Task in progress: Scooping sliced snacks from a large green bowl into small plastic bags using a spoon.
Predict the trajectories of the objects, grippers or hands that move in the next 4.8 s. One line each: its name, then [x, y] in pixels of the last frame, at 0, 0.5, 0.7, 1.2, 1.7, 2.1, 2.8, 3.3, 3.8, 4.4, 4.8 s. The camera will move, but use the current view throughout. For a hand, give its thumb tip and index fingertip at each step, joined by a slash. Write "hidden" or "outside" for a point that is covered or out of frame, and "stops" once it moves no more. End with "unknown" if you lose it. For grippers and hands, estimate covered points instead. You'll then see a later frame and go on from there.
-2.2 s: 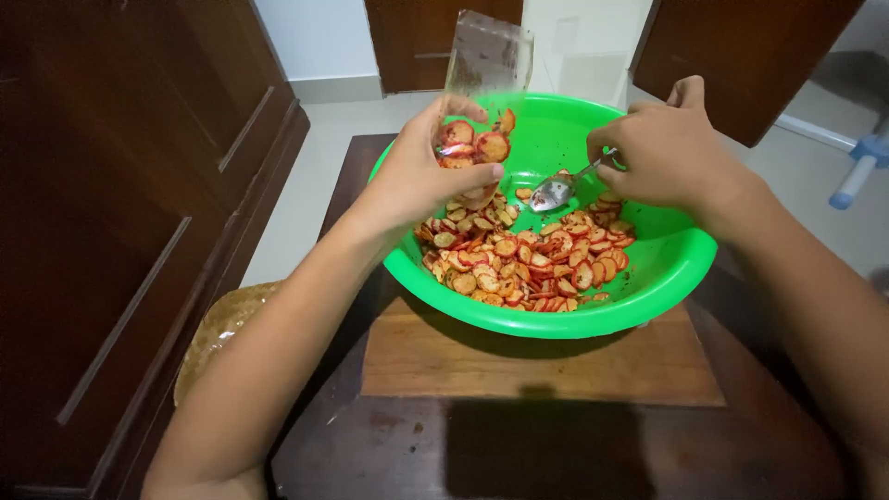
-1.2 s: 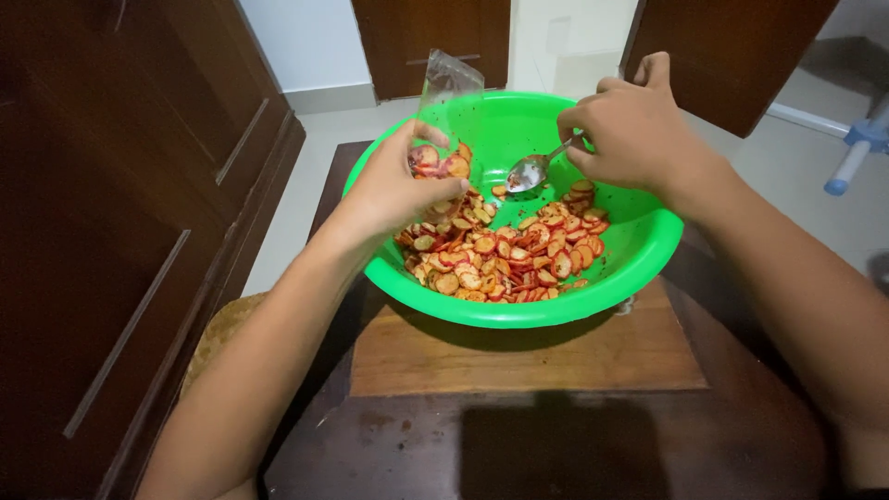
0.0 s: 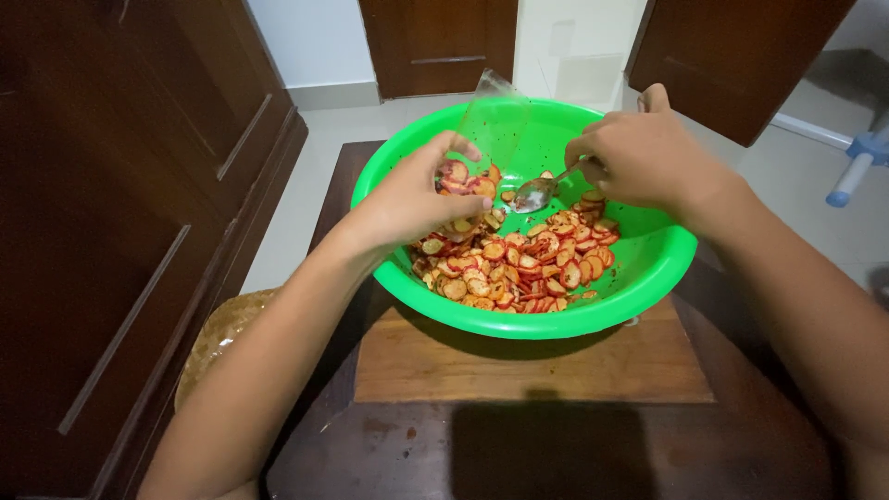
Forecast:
metal spoon: [556, 182] [551, 188] [546, 198] [551, 214] [553, 199] [574, 137] [563, 125] [534, 147] [554, 183] [550, 200] [548, 211]
left hand: [487, 205]/[477, 169] [488, 209]/[475, 170] [487, 208]/[474, 170] [486, 207]/[475, 166] [486, 207]/[474, 170] [487, 203]/[473, 173] [499, 216]/[490, 185] [501, 217]/[495, 181] [486, 184]/[466, 159] [489, 195]/[470, 165] [491, 193]/[472, 164]
right hand: [600, 156]/[580, 173] [591, 170]/[578, 179] [581, 183]/[567, 184] [570, 197]/[567, 199] [574, 180]/[587, 181] [605, 123]/[621, 138] [603, 112]/[610, 125] [577, 130]/[575, 134] [578, 165]/[586, 165] [579, 184]/[575, 181] [576, 187]/[572, 197]

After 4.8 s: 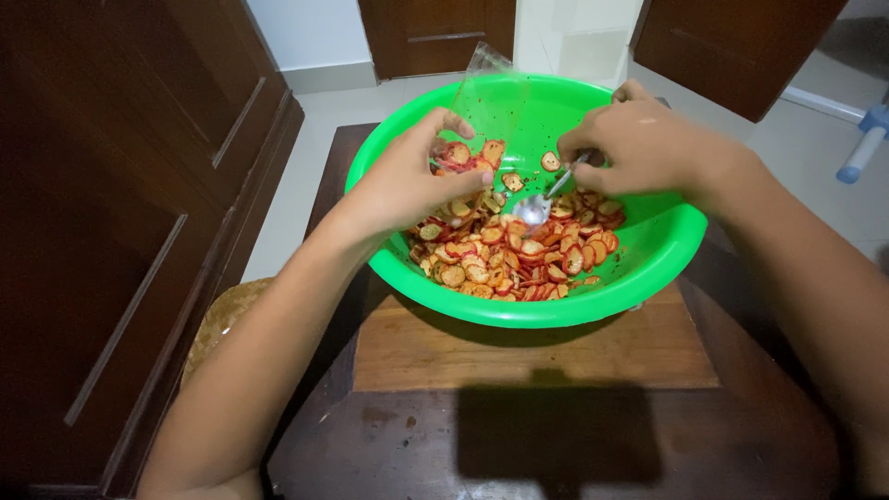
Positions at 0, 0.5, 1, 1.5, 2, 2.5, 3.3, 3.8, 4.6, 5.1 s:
small clear plastic bag of sliced snacks: [475, 143] [475, 144] [478, 157] [477, 155] [477, 156] [478, 154] [479, 159] stops
metal spoon: [551, 193] [561, 144] [561, 83] [575, 142] [573, 180] [564, 179] [567, 78] [582, 122] [548, 190] [588, 98]
right hand: [581, 167]/[576, 178] [596, 120]/[613, 136] [604, 81]/[606, 81] [601, 127]/[614, 133] [587, 156]/[591, 158] [581, 151]/[586, 156] [608, 76]/[604, 79] [625, 108]/[628, 128] [575, 164]/[572, 175] [630, 88]/[624, 102]

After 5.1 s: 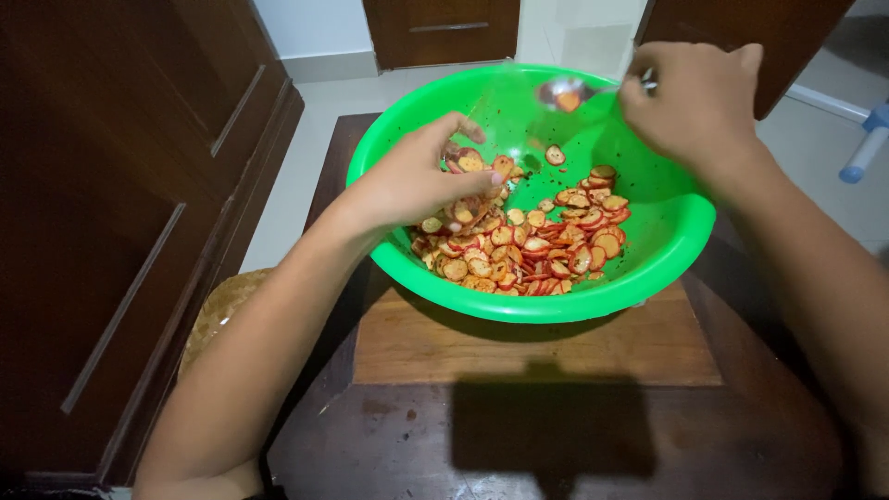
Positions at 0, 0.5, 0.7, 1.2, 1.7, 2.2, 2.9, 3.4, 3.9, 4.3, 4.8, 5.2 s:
metal spoon: [594, 90] [580, 79] [578, 132] [560, 162] [556, 165] [578, 76] [593, 106] [569, 156] [558, 192] [561, 151] [569, 89] [564, 148]
right hand: [638, 80]/[631, 95] [622, 73]/[617, 80] [620, 114]/[627, 136] [593, 145]/[590, 151] [591, 136]/[597, 155] [619, 70]/[618, 75] [640, 96]/[634, 115] [601, 143]/[594, 153] [580, 170]/[580, 179] [592, 131]/[592, 143] [614, 82]/[604, 90] [619, 129]/[601, 151]

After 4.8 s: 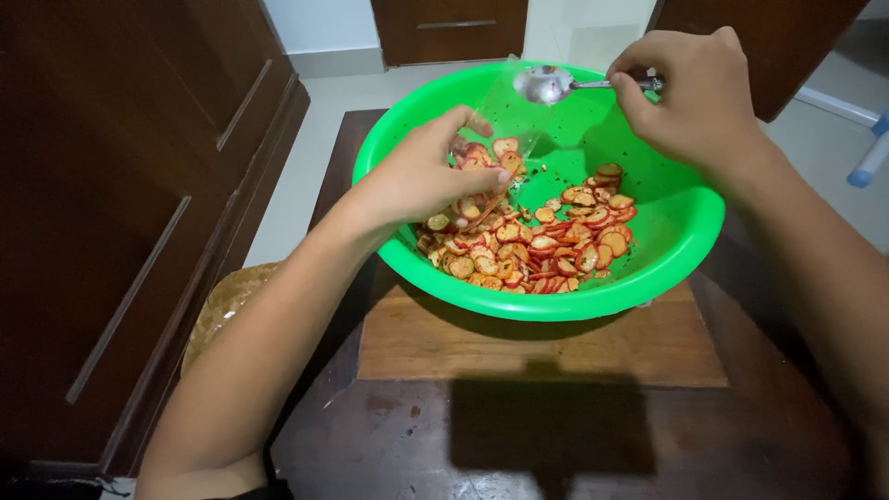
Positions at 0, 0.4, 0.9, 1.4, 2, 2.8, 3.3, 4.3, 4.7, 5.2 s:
small clear plastic bag of sliced snacks: [493, 147] [493, 145] [492, 144] [493, 143] [493, 144] [492, 146] [492, 143] [492, 142] [489, 142] [481, 103]
metal spoon: [576, 85] [570, 145] [561, 189] [562, 191] [567, 197] [573, 89] [572, 140] [554, 170] [580, 89] [571, 77]
left hand: [506, 175]/[491, 142] [506, 175]/[491, 142] [507, 173]/[490, 140] [506, 172]/[490, 141] [506, 173]/[489, 140] [506, 174]/[491, 145] [507, 171]/[490, 138] [507, 170]/[490, 139] [504, 169]/[487, 141] [507, 134]/[489, 104]
right hand: [622, 78]/[612, 86] [626, 125]/[607, 148] [582, 166]/[584, 175] [593, 162]/[599, 179] [591, 169]/[596, 186] [625, 80]/[616, 86] [630, 118]/[605, 139] [583, 146]/[580, 160] [621, 77]/[614, 88] [620, 69]/[609, 77]

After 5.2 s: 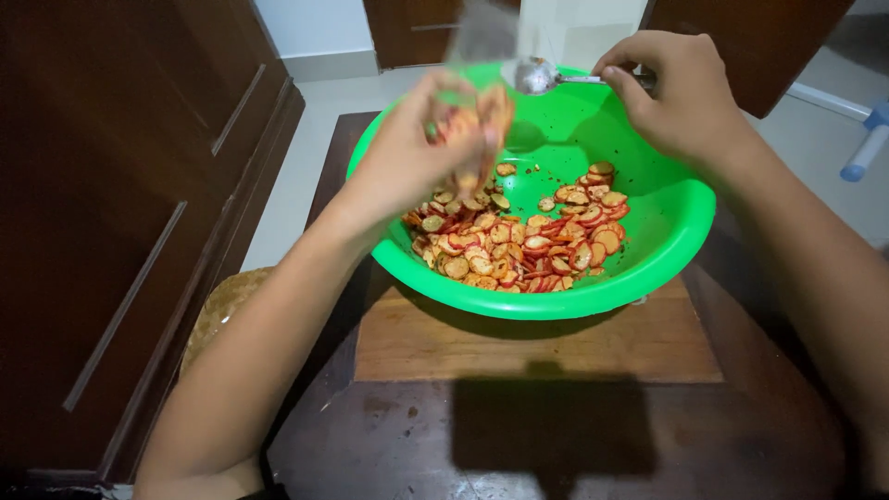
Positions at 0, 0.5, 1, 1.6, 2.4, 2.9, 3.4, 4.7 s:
small clear plastic bag of sliced snacks: [471, 104] [407, 44] [434, 66] [444, 80] [442, 97] [448, 79] [435, 77] [457, 118]
metal spoon: [561, 78] [559, 102] [546, 135] [554, 125] [544, 154] [550, 140] [547, 145] [541, 60]
left hand: [498, 135]/[480, 105] [471, 88]/[398, 19] [476, 121]/[447, 56] [478, 132]/[448, 108] [476, 142]/[449, 113] [480, 133]/[452, 98] [471, 135]/[442, 85] [476, 145]/[458, 104]
right hand: [610, 69]/[599, 77] [599, 89]/[591, 95] [594, 123]/[580, 122] [593, 110]/[583, 119] [570, 141]/[585, 139] [591, 117]/[589, 128] [573, 133]/[589, 138] [578, 61]/[590, 78]

